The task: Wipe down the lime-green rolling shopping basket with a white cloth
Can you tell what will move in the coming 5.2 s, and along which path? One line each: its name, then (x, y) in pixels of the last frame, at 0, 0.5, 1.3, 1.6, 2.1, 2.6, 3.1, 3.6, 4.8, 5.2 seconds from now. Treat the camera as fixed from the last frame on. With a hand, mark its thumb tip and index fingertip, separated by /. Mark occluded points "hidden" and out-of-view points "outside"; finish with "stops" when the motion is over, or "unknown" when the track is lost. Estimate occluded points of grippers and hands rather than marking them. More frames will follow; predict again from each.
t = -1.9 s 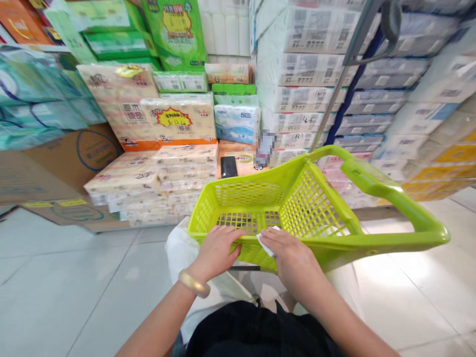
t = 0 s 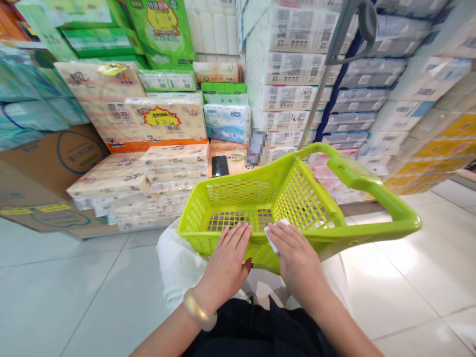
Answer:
lime-green rolling shopping basket: (277, 211) (276, 211) (276, 211) (276, 211) (275, 210) (277, 208) (294, 206) (324, 205) (348, 210) (361, 227)
white cloth: (274, 235) (292, 236) (289, 236) (273, 237) (277, 237) (286, 235) (330, 233) (364, 238) (442, 267) (447, 278)
left hand: (243, 256)/(253, 228) (243, 258)/(254, 228) (244, 258)/(255, 228) (244, 258)/(254, 229) (244, 259)/(254, 229) (249, 259)/(264, 230) (271, 265)/(289, 234) (290, 249)/(309, 228) (317, 230)/(338, 234) (324, 237)/(339, 243)
right hand: (289, 247)/(267, 232) (302, 249)/(279, 233) (301, 250)/(277, 235) (290, 250)/(267, 235) (295, 250)/(273, 235) (305, 249)/(282, 233) (342, 249)/(319, 230) (382, 256)/(357, 232) (443, 287)/(420, 251) (460, 301)/(424, 260)

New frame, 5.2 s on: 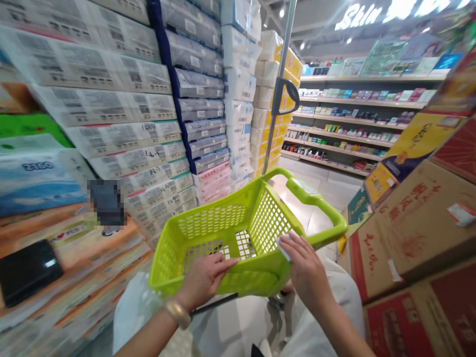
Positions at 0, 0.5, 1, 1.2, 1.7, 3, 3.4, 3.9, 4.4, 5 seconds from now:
lime-green rolling shopping basket: (245, 237) (252, 250) (248, 247) (248, 243) (246, 245) (254, 241) (258, 240) (253, 240) (251, 235) (252, 239)
white cloth: (285, 246) (302, 260) (302, 258) (269, 261) (268, 262) (302, 260) (311, 266) (330, 273) (301, 271) (327, 274)
left hand: (224, 269)/(238, 262) (230, 277)/(235, 272) (230, 272)/(235, 266) (231, 270)/(235, 265) (250, 277)/(253, 258) (250, 263)/(252, 257) (246, 253)/(247, 253) (237, 248)/(236, 252) (264, 266)/(267, 246) (276, 279)/(281, 263)
right hand: (293, 256)/(274, 243) (307, 273)/(287, 255) (304, 270)/(287, 252) (281, 274)/(262, 259) (280, 274)/(261, 259) (315, 274)/(294, 255) (324, 278)/(302, 259) (336, 286)/(320, 266) (310, 289)/(291, 270) (324, 285)/(309, 268)

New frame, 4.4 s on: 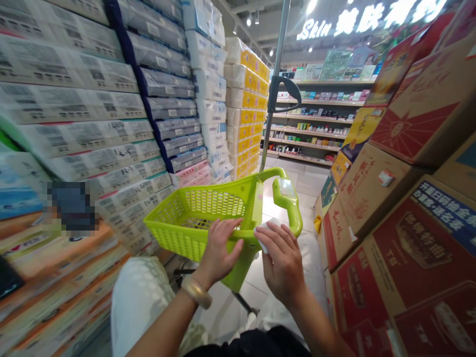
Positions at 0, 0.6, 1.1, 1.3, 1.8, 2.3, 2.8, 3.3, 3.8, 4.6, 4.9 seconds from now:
lime-green rolling shopping basket: (225, 216) (226, 219) (224, 217) (224, 216) (223, 216) (221, 215) (218, 215) (215, 216) (210, 217) (217, 206) (219, 201)
white cloth: (266, 234) (285, 231) (285, 230) (260, 238) (270, 238) (275, 226) (272, 219) (277, 223) (271, 222) (265, 215) (266, 216)
left hand: (238, 241)/(241, 225) (249, 249)/(253, 235) (243, 246)/(246, 233) (240, 245)/(244, 232) (236, 245)/(241, 233) (230, 243)/(235, 234) (225, 241)/(230, 235) (225, 243)/(230, 233) (225, 243)/(229, 233) (229, 235)/(234, 226) (236, 233)/(243, 219)
right hand: (273, 247)/(257, 234) (283, 241)/(271, 229) (284, 241)/(274, 229) (267, 253)/(253, 244) (276, 249)/(265, 241) (279, 237)/(270, 226) (275, 228)/(266, 218) (276, 233)/(269, 222) (273, 235)/(264, 224) (271, 225)/(260, 218) (270, 228)/(258, 222)

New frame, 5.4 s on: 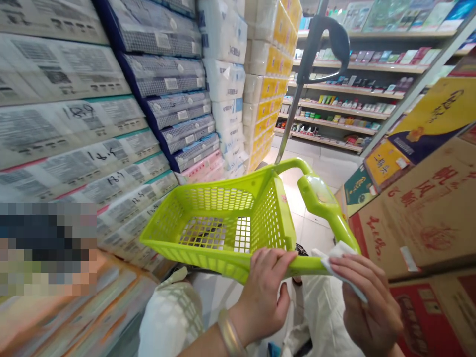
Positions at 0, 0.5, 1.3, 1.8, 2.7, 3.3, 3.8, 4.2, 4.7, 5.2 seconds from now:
lime-green rolling shopping basket: (245, 221) (250, 232) (268, 244) (273, 249) (286, 244) (301, 252) (302, 252) (290, 246) (284, 245) (282, 245)
white cloth: (341, 263) (323, 263) (358, 299) (403, 297) (361, 324) (355, 292) (316, 280) (295, 263) (299, 236) (321, 242)
left hand: (283, 288)/(299, 256) (286, 279)/(298, 258) (291, 288)/(300, 270) (297, 293)/(307, 277) (272, 266)/(276, 255) (327, 317)/(310, 303) (291, 327)/(277, 311) (312, 310)/(280, 289) (294, 301)/(269, 287) (291, 299)/(267, 284)
right hand: (343, 283)/(329, 269) (333, 277)/(316, 263) (369, 318)/(353, 311) (400, 315)/(387, 302) (371, 341)/(360, 334) (352, 310)/(337, 298) (336, 294)/(313, 283) (306, 262)/(288, 257) (293, 232)/(293, 241) (314, 245)/(302, 247)

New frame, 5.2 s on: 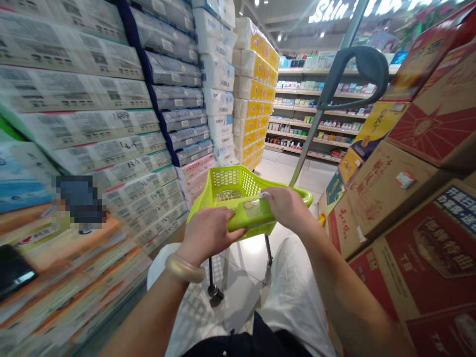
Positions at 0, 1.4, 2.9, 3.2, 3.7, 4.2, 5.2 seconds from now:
white cloth: (266, 195) (245, 215) (265, 209) (272, 205) (271, 209) (247, 215) (265, 203)
right hand: (260, 196)/(256, 201) (255, 224)/(241, 212) (266, 217)/(256, 205) (270, 215)/(260, 202) (271, 217)/(261, 204) (257, 227)/(244, 213) (261, 210)/(250, 201)

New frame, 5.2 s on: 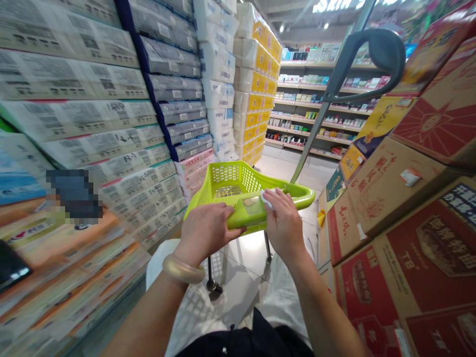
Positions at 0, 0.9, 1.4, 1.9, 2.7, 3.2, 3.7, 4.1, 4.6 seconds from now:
white cloth: (267, 199) (284, 204) (266, 206) (285, 204) (285, 205) (281, 205) (259, 206) (265, 209) (270, 208)
left hand: (242, 228)/(229, 221) (229, 220)/(210, 220) (241, 192)/(239, 185) (259, 197)/(255, 194) (248, 199)/(249, 195) stops
right hand: (263, 207)/(252, 197) (282, 212)/(274, 199) (273, 216)/(263, 203) (283, 212)/(275, 199) (283, 214)/(274, 201) (282, 214)/(272, 201) (265, 214)/(253, 204) (273, 218)/(261, 206) (276, 218)/(264, 207)

